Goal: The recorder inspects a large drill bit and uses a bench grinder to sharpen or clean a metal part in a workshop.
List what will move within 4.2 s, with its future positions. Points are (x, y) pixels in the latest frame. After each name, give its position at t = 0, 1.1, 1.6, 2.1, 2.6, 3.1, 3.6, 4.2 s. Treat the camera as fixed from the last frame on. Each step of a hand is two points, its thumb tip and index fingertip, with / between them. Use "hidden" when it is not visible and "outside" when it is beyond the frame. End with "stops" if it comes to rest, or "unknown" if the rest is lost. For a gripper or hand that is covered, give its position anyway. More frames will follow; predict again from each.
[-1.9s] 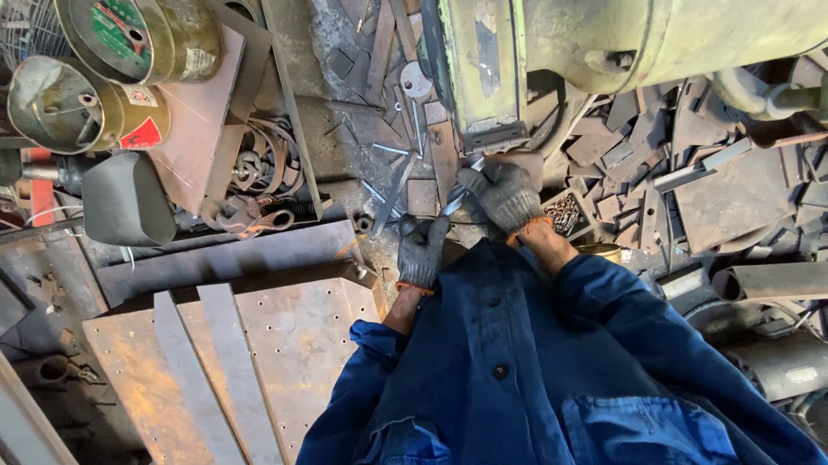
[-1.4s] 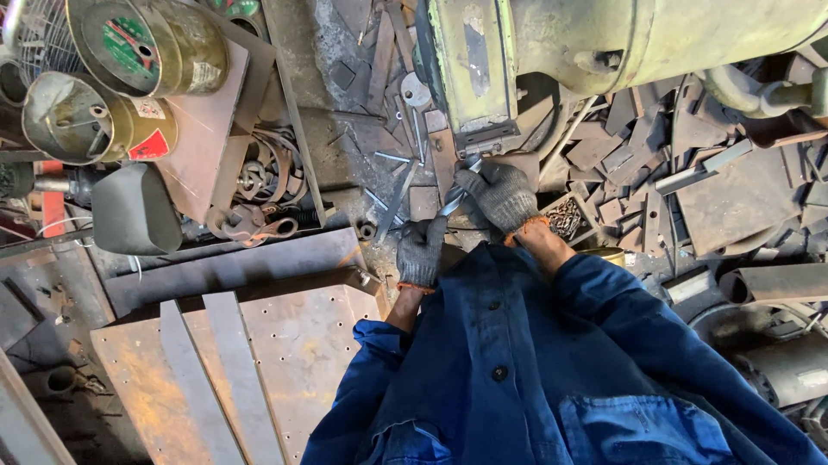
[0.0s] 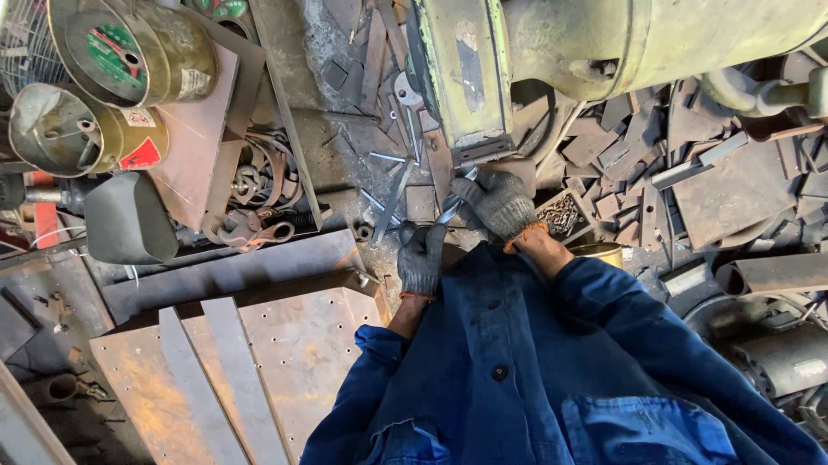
left hand: (441, 230)/(435, 235) (436, 229)/(427, 236) (439, 229)/(434, 231) (439, 228)/(428, 229) (437, 226)/(427, 229) (438, 228)/(427, 231) (443, 226)/(433, 220) (440, 224)/(427, 213)

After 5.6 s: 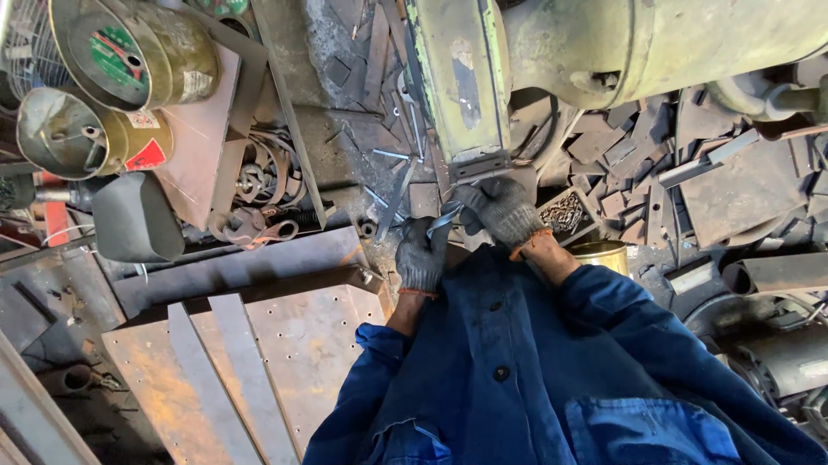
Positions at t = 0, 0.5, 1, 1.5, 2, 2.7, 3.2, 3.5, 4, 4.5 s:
large steel twist drill bit: (452, 212) (450, 211) (405, 280) (391, 300) (475, 312) outside outside outside outside (443, 334)
left hand: (445, 226)/(433, 221) (446, 229)/(436, 224) (413, 305)/(418, 317) (394, 328)/(397, 339) (459, 325)/(454, 309) outside outside outside outside/(504, 462) (433, 349)/(433, 338)
right hand: (460, 193)/(461, 203) (459, 198)/(459, 195) (572, 159)/(568, 146) (543, 152)/(555, 132) (535, 346)/(554, 307) outside outside outside outside (449, 343)/(453, 333)

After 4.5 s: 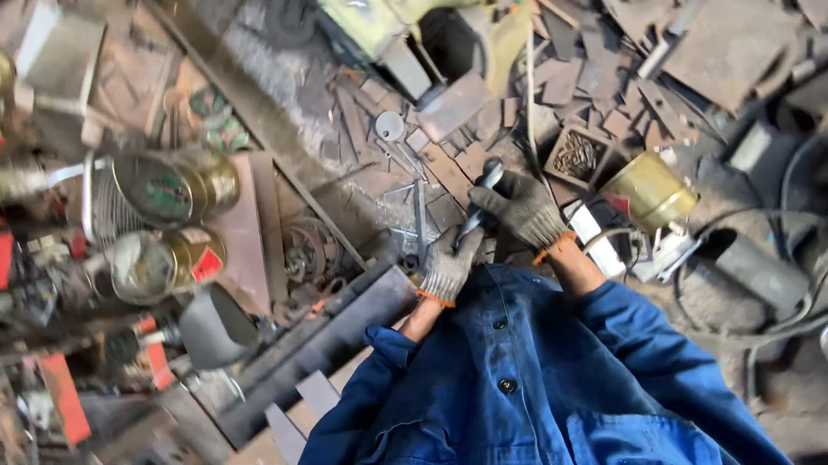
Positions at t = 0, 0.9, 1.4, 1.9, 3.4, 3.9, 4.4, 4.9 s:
large steel twist drill bit: (476, 209) (431, 146) (433, 148) (432, 144) (435, 148) (434, 145) (436, 149) (449, 142)
left hand: (478, 235)/(477, 233) (439, 163)/(432, 176) (441, 169)/(432, 178) (442, 164)/(434, 178) (443, 169)/(438, 174) (442, 165)/(435, 176) (445, 168)/(437, 178) (452, 162)/(429, 155)
right hand: (476, 195)/(481, 197) (420, 115)/(426, 120) (424, 123)/(428, 118) (420, 120)/(426, 119) (423, 122)/(429, 127) (422, 114)/(428, 117) (424, 122)/(430, 120) (460, 131)/(443, 118)

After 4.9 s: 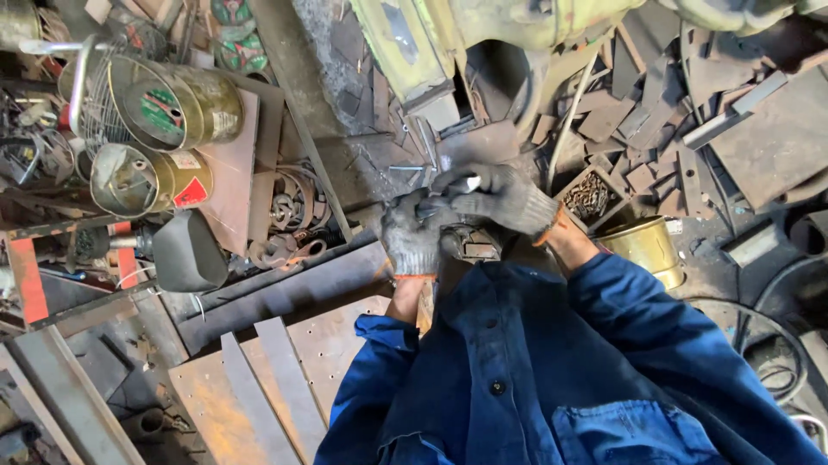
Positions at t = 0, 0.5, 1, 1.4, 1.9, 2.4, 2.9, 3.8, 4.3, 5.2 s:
large steel twist drill bit: (444, 198) (454, 201) (475, 215) (480, 210) (475, 209) (468, 206) (471, 200) (472, 196) (458, 187) (447, 184)
left hand: (444, 208)/(423, 191) (452, 215)/(431, 199) (473, 242)/(474, 247) (472, 235)/(476, 256) (462, 229)/(477, 238) (462, 227)/(468, 226) (470, 216)/(469, 212) (466, 222)/(474, 219) (454, 214)/(461, 213) (445, 207)/(442, 201)
right hand: (453, 206)/(441, 184) (467, 213)/(455, 197) (474, 205)/(475, 199) (474, 200)/(475, 191) (470, 186)/(476, 183) (461, 188)/(471, 179) (446, 199)/(466, 176) (573, 94)/(584, 79) (538, 92)/(535, 80) (446, 176)/(440, 165)

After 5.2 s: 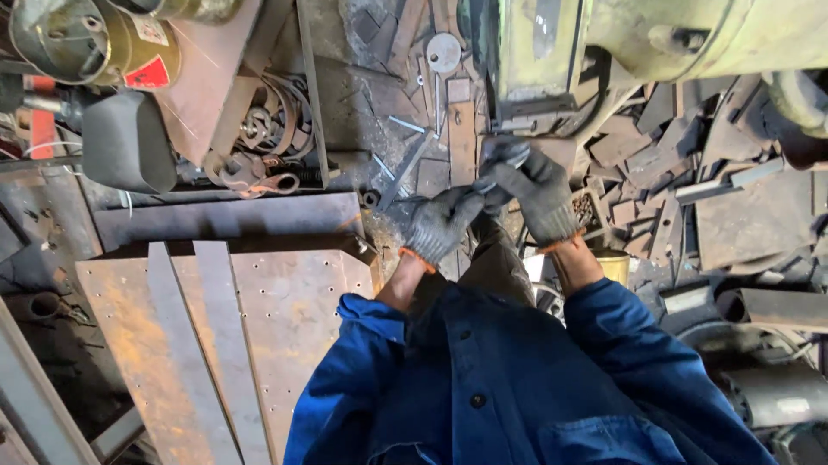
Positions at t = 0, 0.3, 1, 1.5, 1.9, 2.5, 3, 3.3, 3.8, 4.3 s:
large steel twist drill bit: (490, 180) (483, 181) (483, 172) (478, 180) (478, 178) (476, 183) (475, 185) (475, 188) stops
right hand: (499, 174)/(493, 157) (489, 169)/(489, 158) (494, 158)/(489, 153) (493, 158)/(489, 155) (491, 163)/(489, 158) (495, 173)/(499, 152) (495, 173)/(493, 156) (507, 175)/(502, 159) (497, 203)/(490, 171) (499, 196)/(494, 176)

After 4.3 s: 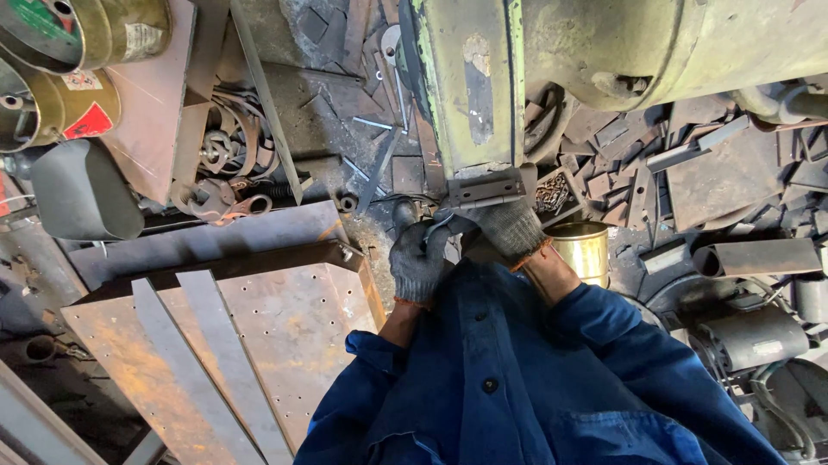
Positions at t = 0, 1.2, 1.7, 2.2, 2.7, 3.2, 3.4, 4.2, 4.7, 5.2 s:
right hand: (471, 214)/(463, 194) (475, 212)/(462, 194) (464, 206)/(458, 186) (479, 217)/(468, 195) (466, 208)/(460, 187) (456, 206)/(457, 185) stops

